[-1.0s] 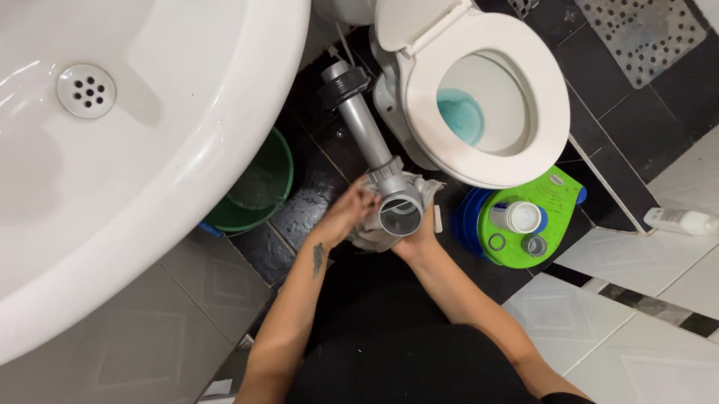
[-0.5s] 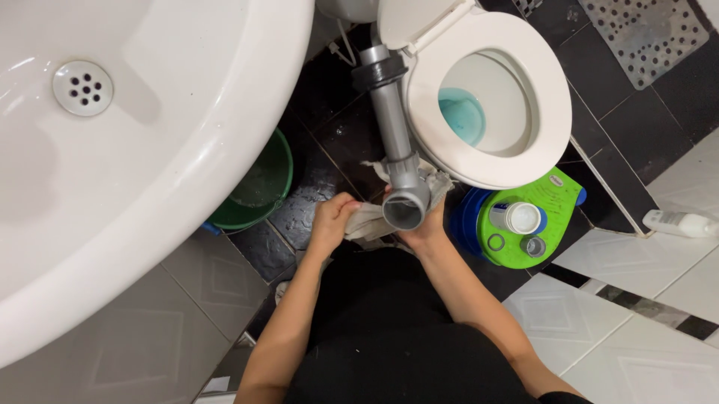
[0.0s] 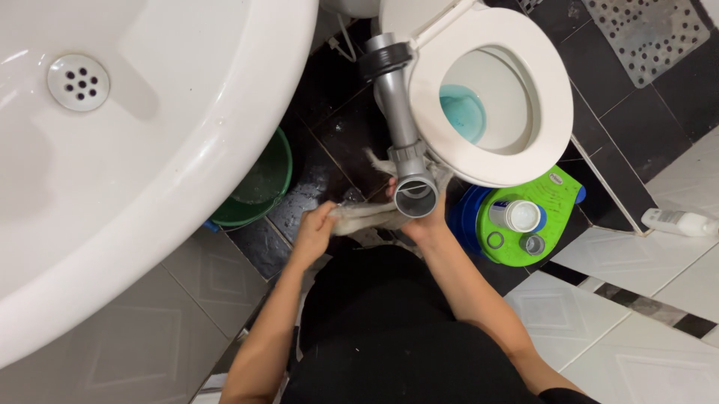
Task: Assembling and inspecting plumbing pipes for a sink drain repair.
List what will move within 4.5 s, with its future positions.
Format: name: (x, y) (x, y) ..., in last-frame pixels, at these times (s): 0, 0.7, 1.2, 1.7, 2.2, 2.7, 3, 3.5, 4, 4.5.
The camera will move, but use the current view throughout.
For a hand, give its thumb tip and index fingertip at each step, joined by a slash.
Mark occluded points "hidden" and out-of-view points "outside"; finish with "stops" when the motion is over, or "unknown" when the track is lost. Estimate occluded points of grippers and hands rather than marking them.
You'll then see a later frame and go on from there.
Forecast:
grey plastic drain trap pipe assembly: (403, 137) (341, 182) (331, 185) (327, 190) (339, 203) (368, 186) (370, 208) (385, 214) (401, 221) (396, 215)
crumpled off-white rag: (376, 214) (400, 202) (398, 205) (374, 216) (351, 228) stops
left hand: (336, 216)/(340, 213) (350, 171)/(346, 155) (332, 174)/(333, 161) (313, 179)/(326, 172) (332, 206)/(334, 194) (332, 223)/(331, 221) (335, 237)/(330, 232) (378, 231)/(380, 233) (406, 261)/(406, 249) (413, 258)/(406, 240)
right hand: (441, 167)/(399, 176) (403, 188)/(384, 182) (400, 191)/(388, 193) (385, 246)/(365, 208) (370, 245)/(357, 211) (377, 221)/(386, 195) (371, 237)/(384, 219) (385, 240)/(398, 222) (436, 242)/(446, 224) (488, 235)/(514, 214)

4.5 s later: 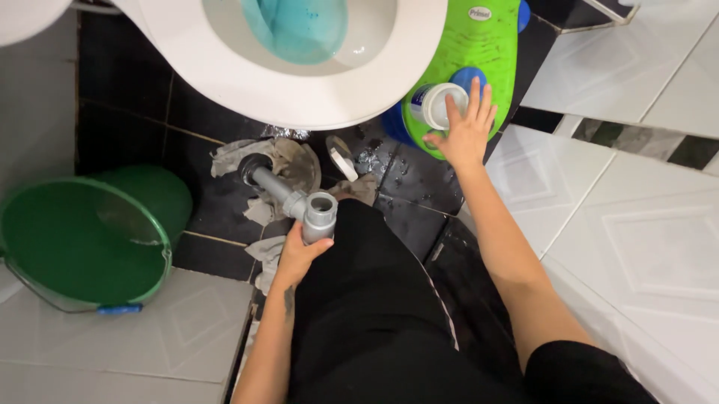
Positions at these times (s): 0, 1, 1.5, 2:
grey plastic drain trap pipe assembly: (286, 196) (253, 214) (228, 239) (218, 253)
left hand: (331, 241)/(319, 215) (318, 266)/(284, 222) (293, 276)/(252, 239) (277, 268)/(239, 236)
right hand: (426, 142)/(448, 97) (353, 275)/(329, 260) (309, 352)/(294, 291) (295, 350)/(279, 280)

